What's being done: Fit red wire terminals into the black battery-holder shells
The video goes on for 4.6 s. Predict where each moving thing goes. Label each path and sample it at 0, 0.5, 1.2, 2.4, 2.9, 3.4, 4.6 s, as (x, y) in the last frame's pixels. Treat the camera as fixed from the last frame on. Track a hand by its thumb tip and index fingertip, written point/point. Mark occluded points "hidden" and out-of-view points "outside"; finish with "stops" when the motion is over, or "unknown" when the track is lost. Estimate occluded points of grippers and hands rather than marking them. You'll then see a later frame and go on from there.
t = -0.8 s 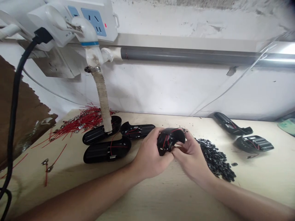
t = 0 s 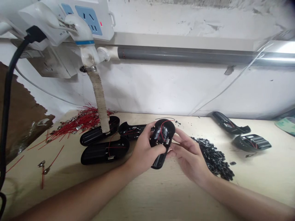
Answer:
black battery-holder shell: (162, 141) (162, 141) (162, 132) (159, 117) stops
black battery-holder shell: (229, 125) (229, 125) (229, 125) hidden (233, 122) (179, 160) (163, 146)
left hand: (164, 148)/(163, 126) (166, 147)/(167, 130) (177, 168)/(188, 157) (173, 163)/(176, 151) (172, 161)/(177, 154) (183, 159)/(174, 133) (174, 144)/(166, 135)
right hand: (170, 145)/(168, 126) (168, 143)/(165, 125) (168, 137)/(170, 126) unknown

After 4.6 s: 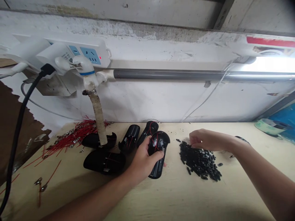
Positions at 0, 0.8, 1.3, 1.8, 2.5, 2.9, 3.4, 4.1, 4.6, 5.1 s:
black battery-holder shell: (158, 153) (151, 151) (153, 153) (153, 153) (153, 152) (153, 152) (154, 152) (153, 153) (154, 150) (155, 148)
small black plastic piece: hidden (162, 144) (161, 149) (162, 147) (162, 147) (162, 148) (161, 148) (161, 149) (162, 150) (162, 155)
left hand: (166, 151)/(160, 143) (158, 144)/(152, 141) (160, 147)/(154, 143) (161, 148)/(155, 144) (160, 147)/(154, 144) (161, 147)/(154, 143) (161, 147)/(155, 143) (159, 147)/(153, 140) (164, 157)/(158, 140) (165, 160)/(154, 134)
right hand: (195, 147)/(198, 147) (163, 148)/(159, 143) (163, 151)/(161, 153) (163, 148)/(162, 149) (163, 147)/(161, 148) (163, 148)/(162, 146) (162, 148)/(160, 149) (162, 150)/(162, 150) (163, 152)/(165, 153) (163, 156)/(168, 157)

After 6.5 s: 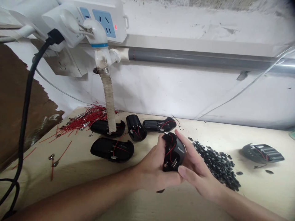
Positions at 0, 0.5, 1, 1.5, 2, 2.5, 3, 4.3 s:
black battery-holder shell: (172, 153) (173, 153) (172, 150) (172, 150) (172, 151) (174, 150) (175, 148) (174, 147)
left hand: (188, 178)/(182, 144) (189, 179)/(184, 146) (186, 175)/(180, 147) (187, 176)/(184, 144) (183, 172)/(179, 146) (198, 179)/(179, 141) (195, 166)/(181, 143) (173, 156)/(174, 134)
right hand: (177, 166)/(175, 133) (177, 161)/(175, 132) (178, 162)/(174, 131) (176, 161)/(174, 132) (177, 159)/(173, 131) (177, 159)/(175, 130) (178, 156)/(176, 131) (175, 156)/(175, 142)

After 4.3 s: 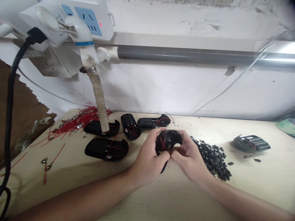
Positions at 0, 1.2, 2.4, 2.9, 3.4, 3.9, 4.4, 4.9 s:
black battery-holder shell: (167, 142) (154, 148) (129, 152) stops
black battery-holder shell: (251, 144) (251, 144) (248, 144) (248, 144) (217, 148) (170, 154) (165, 153) (166, 153)
right hand: (169, 152)/(169, 138) (163, 147)/(165, 130) (239, 136)/(228, 134) (234, 128)/(232, 134) unknown

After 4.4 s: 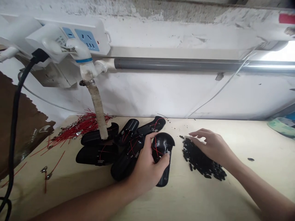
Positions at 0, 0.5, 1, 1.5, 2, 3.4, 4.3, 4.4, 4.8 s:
small black plastic piece: hidden hidden (169, 151) (171, 156) (171, 154) (172, 156) stops
left hand: (167, 152)/(161, 136) (167, 152)/(162, 138) (162, 148)/(157, 136) (164, 151)/(160, 138) (165, 151)/(160, 138) (168, 153)/(165, 142) stops
right hand: (191, 136)/(189, 136) (183, 137)/(181, 138) (171, 152)/(167, 152) (172, 157)/(171, 157) (172, 157)/(171, 153) (172, 158)/(173, 157) (171, 157)/(173, 159) stops

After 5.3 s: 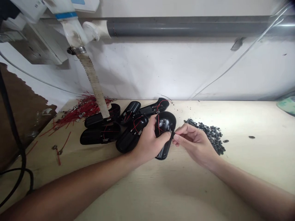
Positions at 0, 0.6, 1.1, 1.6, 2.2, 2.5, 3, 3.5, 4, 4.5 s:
left hand: (169, 132)/(167, 123) (179, 148)/(172, 123) (178, 151)/(172, 129) (179, 146)/(170, 128) (180, 149)/(172, 130) (182, 150)/(175, 126) (181, 149)/(174, 128) (182, 155)/(176, 127) (180, 150)/(174, 128) (182, 151)/(174, 128)
right hand: (173, 137)/(176, 138) (176, 141)/(179, 141) (178, 146)/(180, 144) (184, 135)/(184, 143) (178, 142)/(181, 135) (178, 142)/(175, 118) (179, 143)/(176, 120) stops

